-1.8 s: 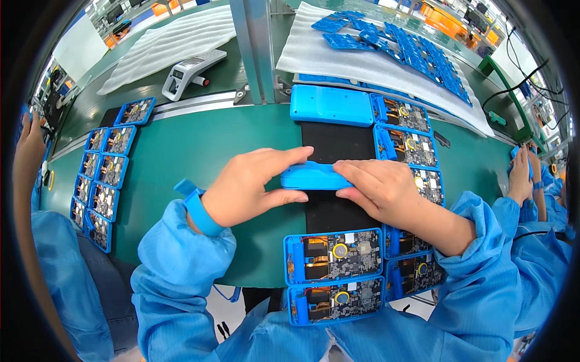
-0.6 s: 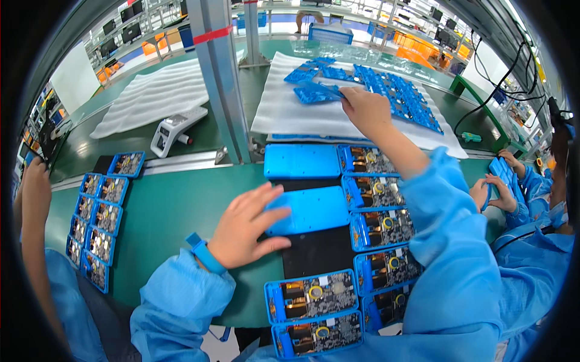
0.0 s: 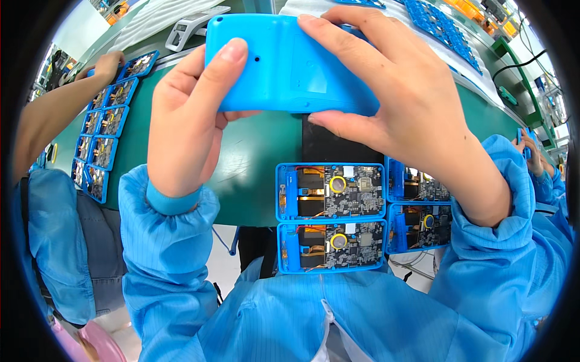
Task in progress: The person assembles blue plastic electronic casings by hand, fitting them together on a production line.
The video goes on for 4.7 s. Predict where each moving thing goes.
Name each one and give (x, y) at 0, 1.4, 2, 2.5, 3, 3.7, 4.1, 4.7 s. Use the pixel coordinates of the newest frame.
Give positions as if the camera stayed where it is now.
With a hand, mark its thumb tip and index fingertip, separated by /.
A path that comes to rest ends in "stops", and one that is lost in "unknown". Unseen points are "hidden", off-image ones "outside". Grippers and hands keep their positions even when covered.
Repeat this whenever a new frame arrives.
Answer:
blue plastic back cover: (295, 65) (400, 92) (422, 95) (381, 102) (359, 132) (348, 136) (346, 133) (343, 138)
blue casing with circuit board: (331, 191) (333, 169) (330, 114) (328, 156) (327, 162) stops
left hand: (228, 43)/(255, 44) (293, 149)/(286, 138) (273, 78)/(280, 109) (298, 145)/(289, 132) (302, 157)/(288, 137) (295, 154)/(286, 127) (298, 152)/(292, 136) (292, 156)/(288, 128)
right hand: (329, 115)/(319, 23) (403, 140)/(412, 78) (433, 90)/(405, 87) (400, 145)/(391, 98) (372, 175)/(375, 116) (368, 176)/(367, 118) (369, 174)/(368, 115) (368, 177)/(364, 118)

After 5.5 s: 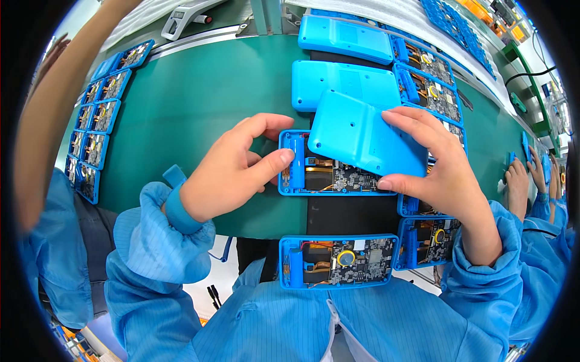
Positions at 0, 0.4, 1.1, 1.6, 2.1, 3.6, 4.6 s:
blue plastic back cover: (368, 138) (341, 161) (339, 161) (342, 158) (335, 137) (336, 218) (342, 216)
blue casing with circuit board: (335, 169) (339, 193) hidden hidden hidden (335, 201) (341, 198)
left hand: (289, 155)/(288, 125) (278, 145)/(279, 113) (299, 191)/(305, 123) (304, 182)/(311, 122) (287, 163)/(292, 110) (307, 239)/(319, 196) (314, 235)/(330, 196)
right hand: (384, 183)/(388, 118) (363, 196)/(355, 132) (367, 195)/(348, 131) (372, 185)/(352, 130) (366, 171)/(346, 109) (363, 225)/(366, 194) (381, 228)/(382, 191)

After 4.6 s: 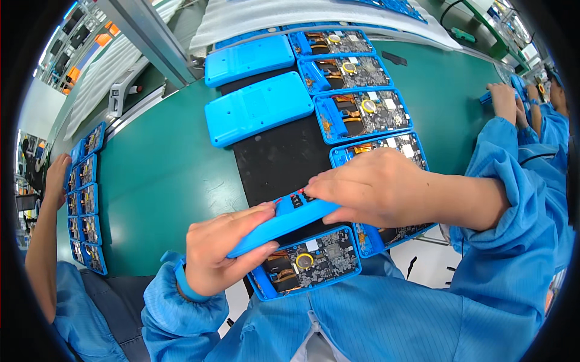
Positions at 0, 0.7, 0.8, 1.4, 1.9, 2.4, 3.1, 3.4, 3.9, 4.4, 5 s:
blue plastic back cover: (286, 226) (271, 194) (277, 192) (256, 187) (242, 226) (255, 229) (256, 228) (258, 234) (254, 236) (253, 220) (247, 240)
blue casing with circuit board: (285, 210) (274, 207) (272, 206) (260, 195) (246, 239) (260, 242) (259, 242) (265, 247) (258, 249) (257, 231) (248, 256)
left hand: (271, 249)/(269, 212) (245, 223)/(238, 181) (244, 209)/(226, 157) (239, 215)/(240, 181) (262, 252)/(246, 200) (277, 261)/(267, 209) (261, 276)/(251, 216) (276, 272)/(266, 216) (270, 261)/(261, 225) (272, 248)/(263, 211) (263, 270)/(250, 229)
right hand: (328, 225)/(315, 191) (318, 198)/(300, 172) (306, 182)/(297, 169) (300, 184)/(284, 161) (294, 226)/(277, 194) (307, 229)/(292, 203) (306, 234)/(292, 208) (308, 228)/(306, 205) (305, 233)/(293, 208) (303, 226)/(292, 203) (294, 246)/(295, 214)

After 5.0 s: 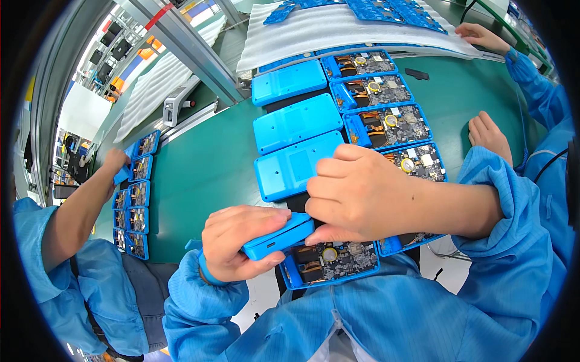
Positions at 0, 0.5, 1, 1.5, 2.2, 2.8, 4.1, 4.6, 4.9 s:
blue plastic back cover: (281, 228) (273, 246) (280, 236) (276, 244) (291, 229) (313, 210) (319, 211) (315, 207) (315, 207)
blue casing with circuit board: (280, 242) (277, 255) (282, 246) (277, 257) (295, 242) (318, 226) hidden hidden hidden
left hand: (291, 255)/(283, 217) (295, 258)/(288, 230) (299, 254)/(295, 223) (296, 264)/(289, 230) (305, 261)/(302, 214) (308, 232)/(317, 200) (331, 247)/(330, 201) (335, 249)/(342, 202) (327, 245)/(330, 199)
right hand: (321, 239)/(323, 210) (316, 246)/(321, 225) (318, 241)/(331, 218) (313, 248)/(328, 223) (329, 234)/(339, 214) (366, 223)/(348, 187) (419, 160)/(419, 148) (374, 12)/(374, 12) (380, 23)/(379, 23)

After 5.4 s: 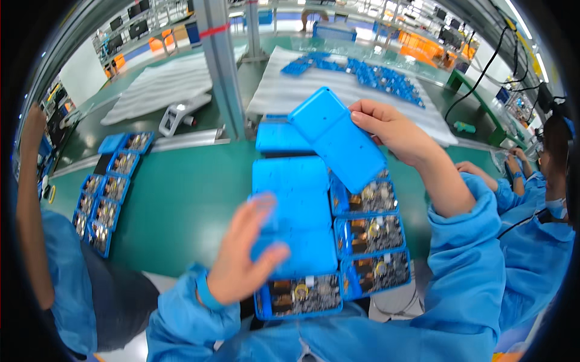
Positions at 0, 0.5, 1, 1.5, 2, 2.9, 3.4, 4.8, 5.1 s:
blue plastic back cover: (337, 138) (284, 239) (328, 246) (409, 206) (408, 186) (312, 247) (328, 232) (304, 262) (303, 266)
blue casing with circuit board: (298, 296) (298, 296) (298, 296) (306, 287) (309, 262) (295, 269) (301, 265) hidden (303, 282)
black flat tray: (350, 137) (350, 137) (350, 137) (350, 136) (351, 120) (353, 143) stops
left hand: (290, 256)/(278, 207) (245, 237)/(251, 233) (284, 326)/(276, 278) (288, 292)/(270, 252) (286, 285)/(277, 229) (278, 294)/(256, 241) (276, 277)/(274, 249) (277, 288)/(282, 252) (275, 291)/(280, 258)
right hand: (350, 114)/(343, 119) (308, 266)/(306, 207) (346, 279)/(346, 228) (412, 215)/(409, 202) (410, 196)/(409, 184) (340, 274)/(328, 227) (347, 264)/(347, 214) (325, 287)/(313, 252) (329, 289)/(324, 262)

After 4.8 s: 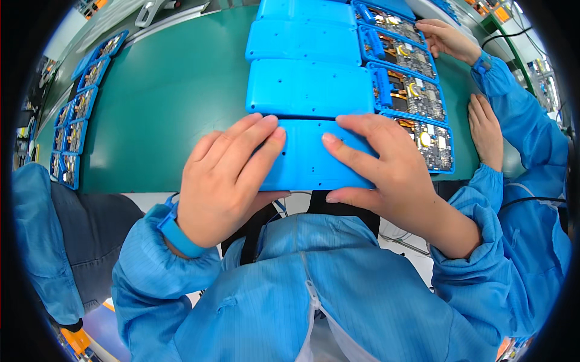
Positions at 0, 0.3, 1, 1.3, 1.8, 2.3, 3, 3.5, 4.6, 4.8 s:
blue plastic back cover: (315, 155) (314, 159) (312, 159) (304, 148) (313, 166) (315, 171) (332, 171) (352, 145) (294, 184) (290, 190)
blue casing with circuit board: hidden (313, 185) (315, 166) (316, 157) (318, 142) (317, 148) (343, 148) (368, 130) (296, 146) (294, 145)
left hand: (273, 195)/(283, 137) (270, 200)/(279, 143) (254, 178)/(261, 127) (243, 141)/(262, 130) (282, 193)/(291, 144) (289, 191)/(301, 148) (298, 187)/(315, 148) (327, 158)/(337, 116) (274, 203)/(267, 162) (272, 205)/(265, 166)
right hand: (340, 197)/(330, 140) (348, 199)/(347, 156) (361, 194)/(359, 156) (377, 193)/(381, 158) (364, 175)/(365, 145) (350, 189)/(347, 147) (370, 187)/(362, 145) (372, 160)/(375, 126) (288, 205)/(291, 162) (293, 207)/(288, 161)

